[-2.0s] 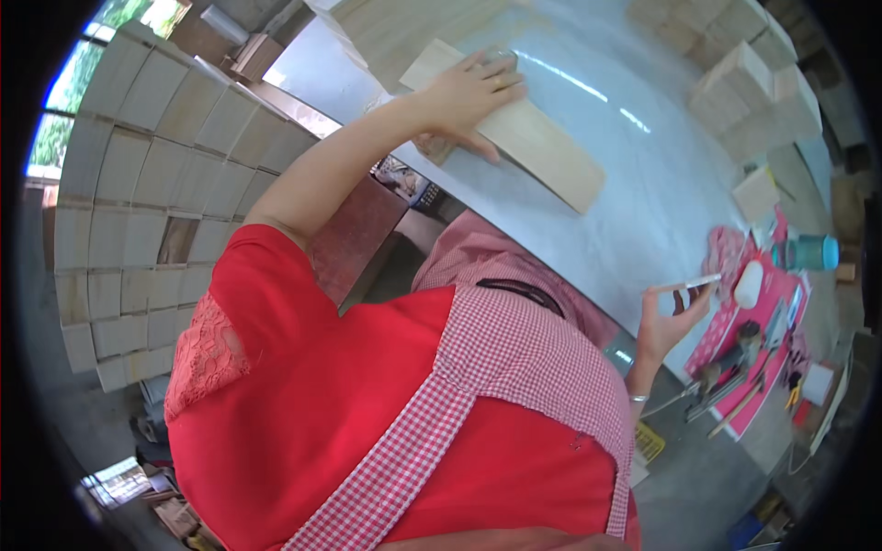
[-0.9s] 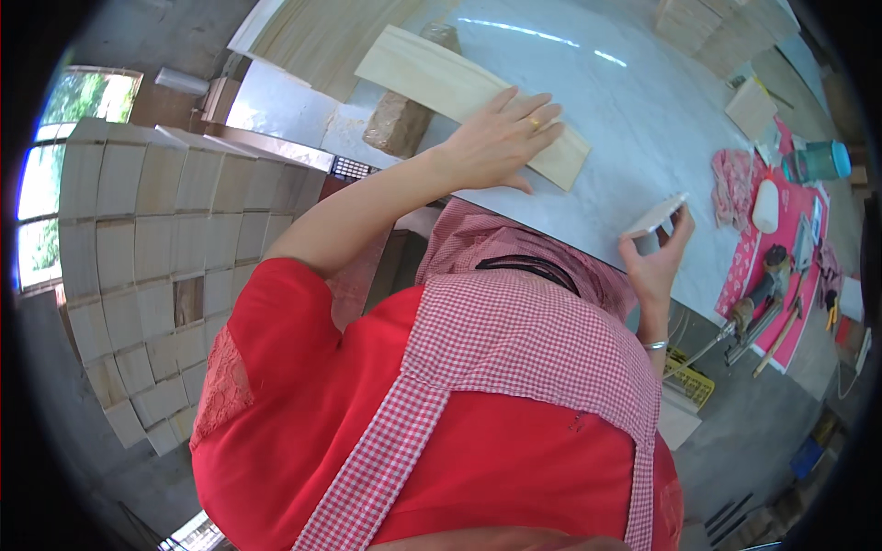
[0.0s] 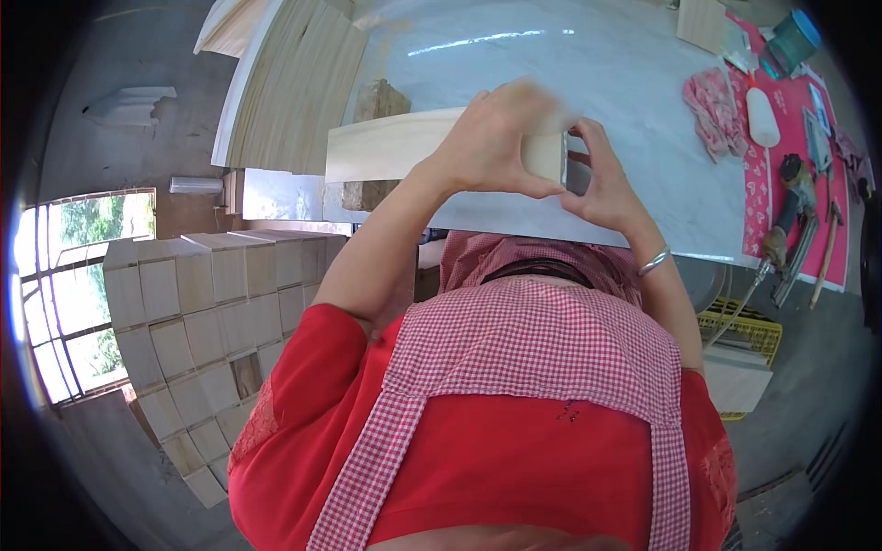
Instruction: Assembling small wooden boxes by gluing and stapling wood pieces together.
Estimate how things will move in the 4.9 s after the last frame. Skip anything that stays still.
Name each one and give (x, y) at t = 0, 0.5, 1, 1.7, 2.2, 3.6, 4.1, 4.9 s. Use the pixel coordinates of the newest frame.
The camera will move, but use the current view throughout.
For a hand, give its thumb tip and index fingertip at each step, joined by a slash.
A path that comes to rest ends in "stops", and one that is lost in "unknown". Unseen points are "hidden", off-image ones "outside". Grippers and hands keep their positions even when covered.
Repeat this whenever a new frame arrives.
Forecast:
long pale wooden plank: (444, 146) (450, 145) (449, 145) (450, 145) (462, 143) (459, 134) stops
pneumatic staple gun: (791, 209) (791, 209) (791, 209) (791, 209) (791, 209) (680, 171) (659, 159) (652, 100)
left hand: (550, 183)/(555, 105) (550, 183)/(560, 108) (550, 184)/(558, 107) (554, 183)/(559, 109) (541, 179)/(548, 109) (573, 184)/(576, 102) (578, 180)/(576, 102) (579, 181)/(566, 114)
right hand: (564, 189)/(566, 117) (564, 189)/(565, 119) (562, 190)/(565, 117) (565, 258)/(569, 178) (752, 188)/(760, 189) (676, 216)/(707, 173) (662, 205)/(686, 156) (672, 142)/(674, 101)

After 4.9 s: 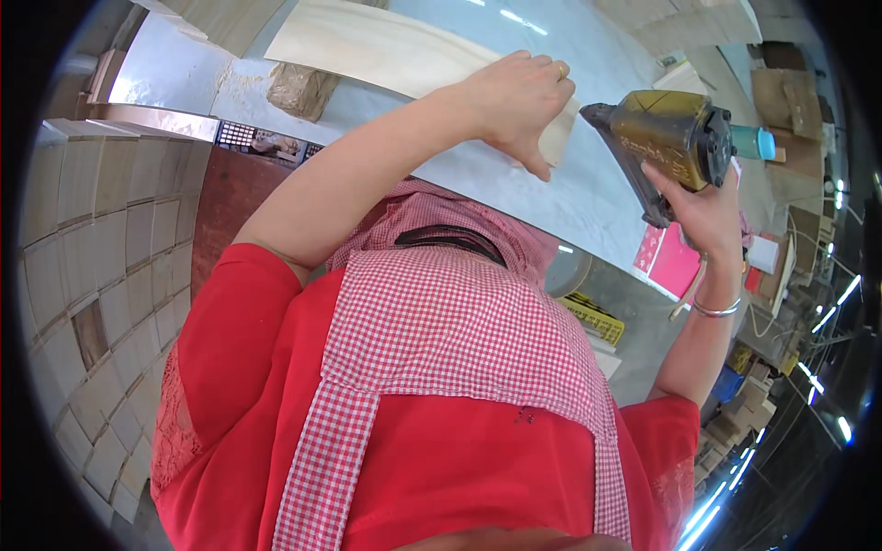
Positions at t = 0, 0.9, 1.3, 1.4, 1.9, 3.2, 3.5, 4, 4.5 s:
long pale wooden plank: (430, 62) (432, 63) (431, 70) (460, 33) (532, 93) (517, 109) stops
small square wooden piece: hidden hidden (553, 90) (586, 62) hidden hidden hidden hidden hidden
small square wooden piece: (679, 79) (679, 79) (679, 79) (679, 79) (679, 79) (558, 84) (535, 92) (541, 98) (556, 112)
pneumatic staple gun: (661, 141) (672, 142) (680, 224) (678, 232) (667, 239) stops
left hand: (537, 160)/(554, 99) (541, 167)/(561, 91) (472, 78)/(450, 56) (493, 37)/(468, 13) (467, 51)/(465, 46) (551, 74)/(550, 54) (535, 84)/(540, 75) (541, 108)/(545, 90) (550, 129)/(565, 111)
right hand: (650, 173)/(662, 144) (658, 160)/(670, 142) (667, 244)/(688, 230) (666, 247)/(689, 237) (667, 137)/(699, 150) (545, 119)/(589, 70) (536, 126)/(542, 80) (549, 131)/(547, 111) (546, 132)/(540, 127)

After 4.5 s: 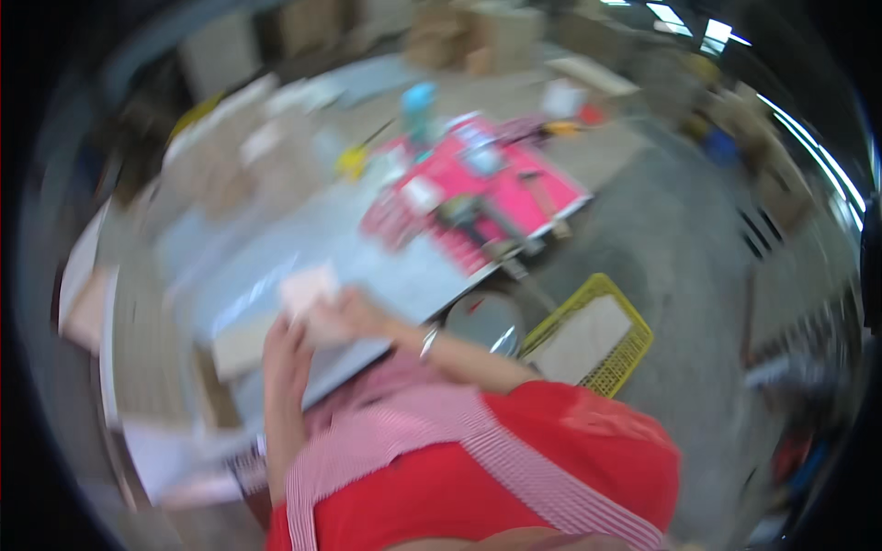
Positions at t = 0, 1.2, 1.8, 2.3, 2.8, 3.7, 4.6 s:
small square wooden piece: (313, 300) (422, 284) (362, 307) (360, 313) (357, 311) (352, 305) (351, 304)
left hand: (301, 320)/(303, 300) (381, 329)/(361, 286) (350, 322)/(327, 270) stops
right hand: (317, 317)/(321, 315) (404, 295)/(407, 290) (357, 324)/(351, 287) (357, 330)/(350, 288) unknown

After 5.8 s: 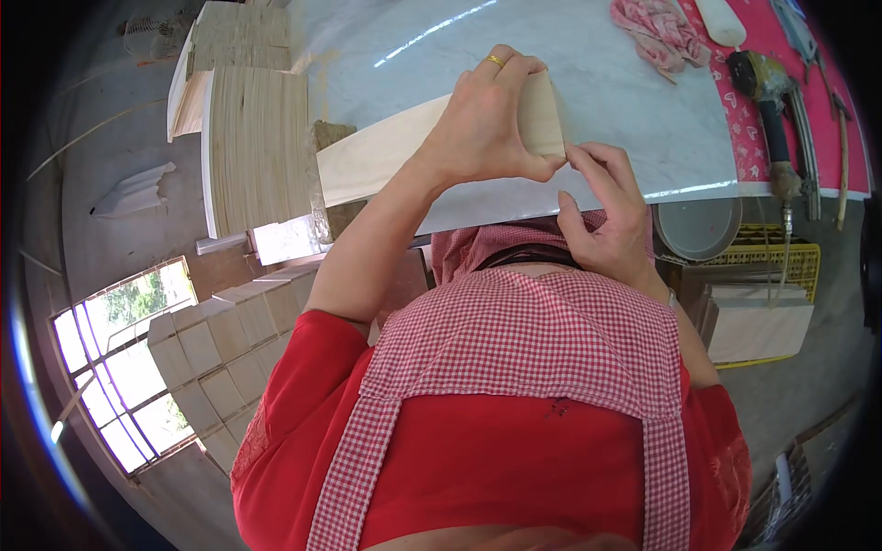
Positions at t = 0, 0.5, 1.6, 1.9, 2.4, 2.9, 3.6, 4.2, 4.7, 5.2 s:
long pale wooden plank: (438, 139) (435, 141) (433, 140) (436, 130) (446, 118) (446, 114) (442, 118) (442, 124) (438, 127) (463, 151)
small square wooden piece: hidden hidden hidden hidden (365, 186) (368, 185) (366, 188) (365, 191) (361, 196) (334, 153)
small square wooden piece: (560, 117) (555, 118) hidden hidden (577, 148) (577, 148) (576, 151) (575, 153) (571, 156) (582, 66)
pneumatic staple gun: (772, 116) (772, 116) (769, 106) (775, 90) (781, 98) (670, 116) (656, 68) (627, 24) (667, 15) (811, 127)
left hand: (548, 156)/(540, 70) (544, 156)/(535, 71) (557, 150)/(544, 69) (570, 141)/(553, 64) (582, 150)/(558, 52) (583, 144)/(557, 50) (582, 143)/(538, 68) (584, 148)/(538, 76) (573, 141)/(521, 69) (483, 151)/(473, 147)
right hand: (571, 197)/(570, 146) (573, 188)/(572, 135) (775, 119)/(785, 128) (767, 120)/(796, 103) (780, 136)/(793, 129) (693, 163)/(688, 102) (682, 121)/(678, 63) (661, 62)/(654, 16) (691, 62)/(693, 19) (804, 161)/(821, 126)

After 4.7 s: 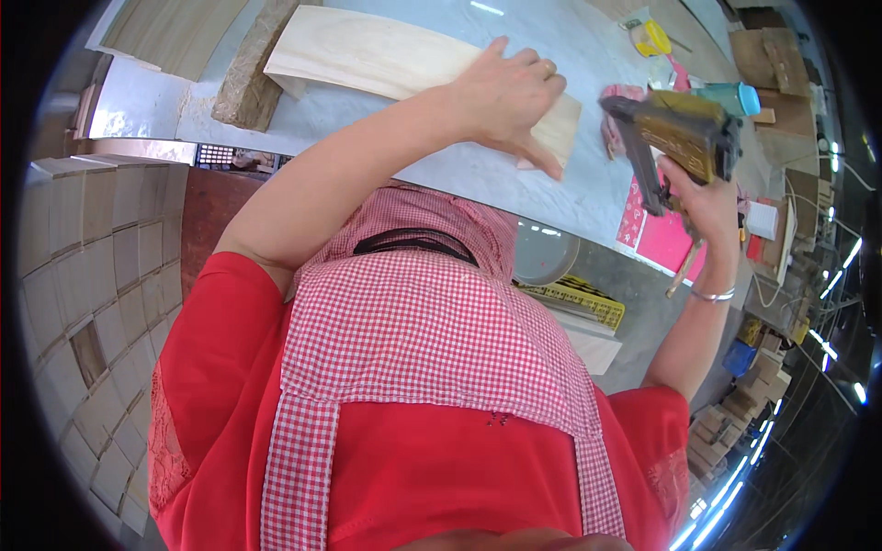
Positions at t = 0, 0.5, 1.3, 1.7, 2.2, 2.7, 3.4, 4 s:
long pale wooden plank: (427, 67) (451, 105) (439, 121) (436, 117) (466, 129) (479, 135) stops
small square wooden piece: (288, 84) (340, 8) (313, 72) (316, 69) (337, 81) (349, 77) stops
small square wooden piece: (532, 164) (615, 115) (575, 160) (577, 158) (597, 161) stops
pneumatic staple gun: (675, 138) (676, 229) stops
white glue bottle with red nozzle: (665, 134) (665, 134) (657, 129) (734, 135) (505, 88) (412, 95) (428, 40) (402, 89)
left hand: (544, 155)/(541, 81) (467, 117)/(465, 108) (418, 133)/(411, 128) (420, 121)/(413, 127) (481, 163)/(476, 112) (491, 163)/(487, 107) (488, 168)/(483, 111) (485, 160)/(480, 103)
right hand: (662, 165)/(675, 144) (657, 245)/(683, 232) (639, 121)/(663, 136) (714, 123)/(729, 143) (528, 94)/(558, 70) (428, 105)/(475, 51) (438, 45)/(485, 13) (426, 86)/(470, 45)

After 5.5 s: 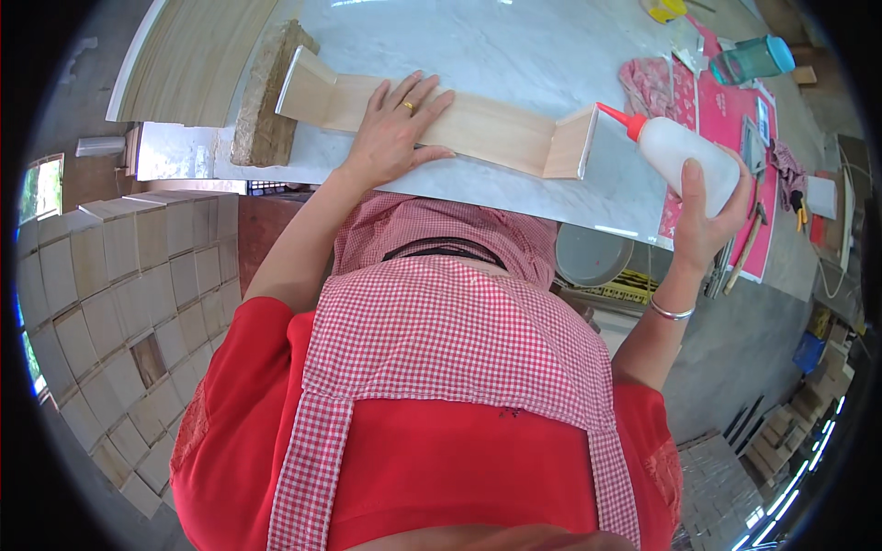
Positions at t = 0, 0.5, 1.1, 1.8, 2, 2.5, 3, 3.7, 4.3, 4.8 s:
small square wooden piece: (306, 87) (309, 84) (304, 117) (304, 117) (304, 117) (304, 117) hidden hidden hidden hidden
small square wooden piece: (571, 143) (573, 142) (573, 146) (573, 146) (573, 146) (573, 146) (573, 146) (573, 146) (540, 130) (539, 132)
white glue bottle with red nozzle: (685, 160) (695, 218) (699, 105) stops
long pale wooden plank: hidden hidden (143, 29) hidden (139, 11) outside (399, 60) (404, 73) (420, 92) (422, 98)
left hand: (448, 152)/(448, 94) (449, 151)/(450, 93) (415, 137)/(399, 70) unknown
right hand: (687, 160)/(718, 147) (700, 224)/(722, 200) (695, 108)/(712, 123) (715, 138)/(729, 143) (716, 130)/(730, 132) (656, 37)/(613, 33) (600, 105)/(575, 85) (599, 165)/(613, 123) (515, 172)/(544, 100) (516, 172)/(543, 101)

